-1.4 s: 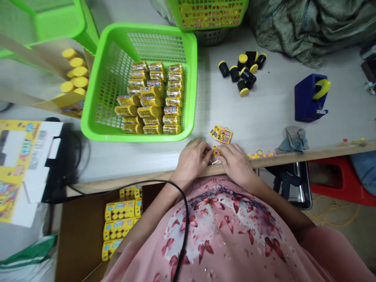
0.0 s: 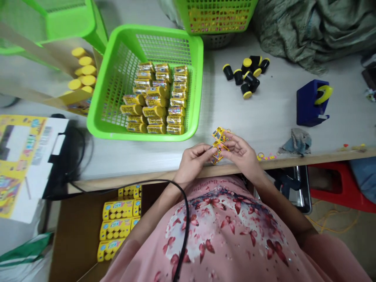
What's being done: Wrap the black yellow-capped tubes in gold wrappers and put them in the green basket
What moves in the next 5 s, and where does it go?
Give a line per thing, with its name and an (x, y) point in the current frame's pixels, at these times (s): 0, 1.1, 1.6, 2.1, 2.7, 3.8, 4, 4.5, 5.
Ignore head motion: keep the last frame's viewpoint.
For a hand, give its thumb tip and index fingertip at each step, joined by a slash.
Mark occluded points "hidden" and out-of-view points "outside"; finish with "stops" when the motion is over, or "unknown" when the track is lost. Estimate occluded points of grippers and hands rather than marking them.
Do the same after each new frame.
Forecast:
black yellow-capped tube: (246, 92) (246, 92) (246, 92) (246, 92) (246, 92) (258, 121) (258, 128) (248, 129) (242, 128)
gold printed wrapper: (219, 139) (243, 141) (224, 136) (296, 145) (284, 137) (237, 140) (239, 140) (238, 137) (232, 134)
small grey cloth: (296, 143) (296, 143) (296, 143) (296, 143) (289, 137) stops
left hand: (219, 149)/(217, 156) (248, 135)/(241, 143) (236, 135)/(224, 137) (282, 140)/(295, 130) (276, 143)/(282, 127) (238, 140)/(234, 142) (239, 145)/(235, 142) (239, 139)/(236, 136) (240, 138)/(235, 130)
right hand: (220, 152)/(219, 141) (247, 138)/(241, 134) (236, 102)/(240, 98) (300, 140)/(295, 143) (291, 134)/(285, 133) (266, 117)/(259, 114) (265, 123)/(258, 119) (253, 129)/(250, 121) (246, 130)/(244, 121)

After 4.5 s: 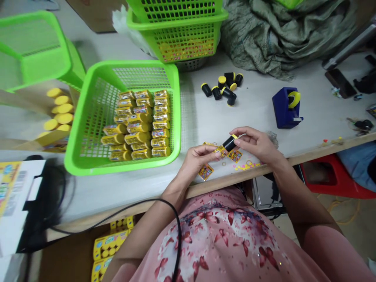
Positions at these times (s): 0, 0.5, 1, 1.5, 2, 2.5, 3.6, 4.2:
black yellow-capped tube: (230, 143) (224, 143) (220, 149) (217, 147) (217, 150) (209, 150) hidden hidden
gold printed wrapper: (222, 152) (216, 150) (215, 154) (215, 148) (218, 152) (210, 150) hidden hidden
left hand: (222, 155)/(220, 151) (223, 153)/(218, 145) (219, 150)/(221, 151) (224, 152)/(217, 143) (219, 150)/(224, 151) (223, 156)/(220, 144) (210, 148)/(212, 144) (229, 153)/(226, 151)
right hand: (234, 143)/(231, 135) (227, 145)/(224, 136) (227, 152)/(223, 139) (216, 149)/(223, 132) (218, 157)/(221, 135) (221, 161)/(208, 145) (161, 104)/(167, 105) (238, 153)/(232, 153)

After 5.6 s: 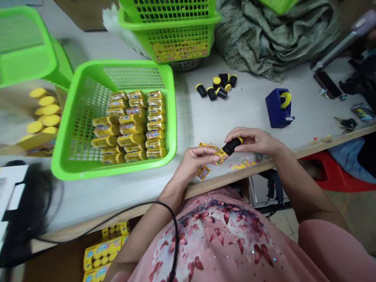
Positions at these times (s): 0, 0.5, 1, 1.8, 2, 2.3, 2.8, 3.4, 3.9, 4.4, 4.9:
black yellow-capped tube: (232, 146) (223, 145) (211, 143) (213, 146) (210, 145) (208, 146) (211, 146) (204, 149) (203, 152) (99, 100) hidden
gold printed wrapper: (221, 156) (209, 150) (204, 151) (209, 152) (208, 151) (208, 149) (214, 148) (206, 149) (209, 150) (105, 100) hidden
left hand: (222, 159)/(217, 154) (220, 154)/(215, 147) (211, 145)/(209, 143) (211, 146)/(213, 146) (208, 142)/(214, 148) (208, 143)/(212, 143) (212, 146)/(216, 148) (215, 149)/(209, 144) (216, 156)/(207, 134) (219, 159)/(218, 151) (207, 146)/(205, 140)
right hand: (236, 151)/(227, 143) (225, 151)/(218, 142) (218, 153)/(211, 130) (221, 149)/(216, 136) (221, 152)/(215, 133) (212, 159)/(214, 130) (214, 154)/(212, 133) (211, 155)/(203, 141) (222, 151)/(203, 148) (107, 107)/(104, 102) (233, 113)/(238, 117)

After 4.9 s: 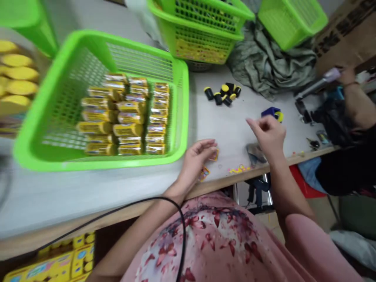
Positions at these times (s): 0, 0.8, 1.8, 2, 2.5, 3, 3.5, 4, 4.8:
black yellow-capped tube: (209, 93) (209, 93) (209, 93) (209, 93) (208, 93) (233, 127) (227, 140) (223, 141) (217, 149)
gold printed wrapper: hidden hidden (224, 158) (223, 153) (219, 149) (222, 148) (222, 151) (216, 148) (217, 150)
left hand: (218, 148)/(215, 142) (203, 144)/(204, 136) (228, 154)/(225, 156) (229, 150)/(224, 154) (221, 148)/(214, 150) (225, 150)/(218, 147) (225, 150)/(219, 144) (224, 148)/(217, 143) (227, 154)/(217, 144)
right hand: (245, 121)/(247, 126) (207, 172)/(202, 172) (226, 151)/(226, 153) (224, 149)/(224, 151) (205, 93)/(207, 89) (239, 123)/(234, 121) (232, 140)/(228, 134) (227, 144)/(228, 137) (223, 144)/(224, 140)

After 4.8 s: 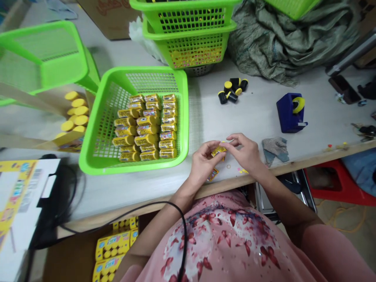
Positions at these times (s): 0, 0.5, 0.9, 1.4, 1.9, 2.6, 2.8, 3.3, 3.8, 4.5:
left hand: (227, 154)/(218, 144) (222, 147)/(227, 151) (222, 151)/(222, 151) (222, 148)/(225, 149) (218, 151)/(222, 151) (227, 154)/(222, 146) (223, 150)/(225, 152) (227, 155)/(221, 150) (225, 151)/(223, 152) (223, 149)/(225, 152)
right hand: (223, 144)/(227, 140) (221, 157)/(224, 135) (222, 158)/(222, 141) (221, 158)/(224, 138) (221, 162)/(219, 140) (219, 160)/(222, 139) (221, 158)/(221, 140) (221, 160)/(216, 148) (220, 160)/(219, 144) (223, 159)/(220, 141)

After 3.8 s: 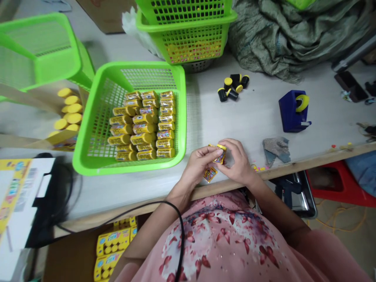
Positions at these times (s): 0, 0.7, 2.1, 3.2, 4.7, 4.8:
black yellow-capped tube: (220, 154) (220, 153) (221, 152) (214, 153) (208, 127) (171, 104)
gold printed wrapper: (220, 155) (220, 155) (221, 154) (214, 153) (209, 127) (171, 104)
left hand: (224, 152)/(221, 152) (222, 149)/(224, 152) (220, 149)/(223, 150) (224, 159)/(220, 141) (225, 163)/(224, 147) (229, 165)/(230, 155)
right hand: (219, 160)/(218, 144) (221, 159)/(219, 141) (221, 158)/(220, 143) (229, 156)/(213, 144) (211, 135)/(204, 124) (177, 114)/(172, 105)

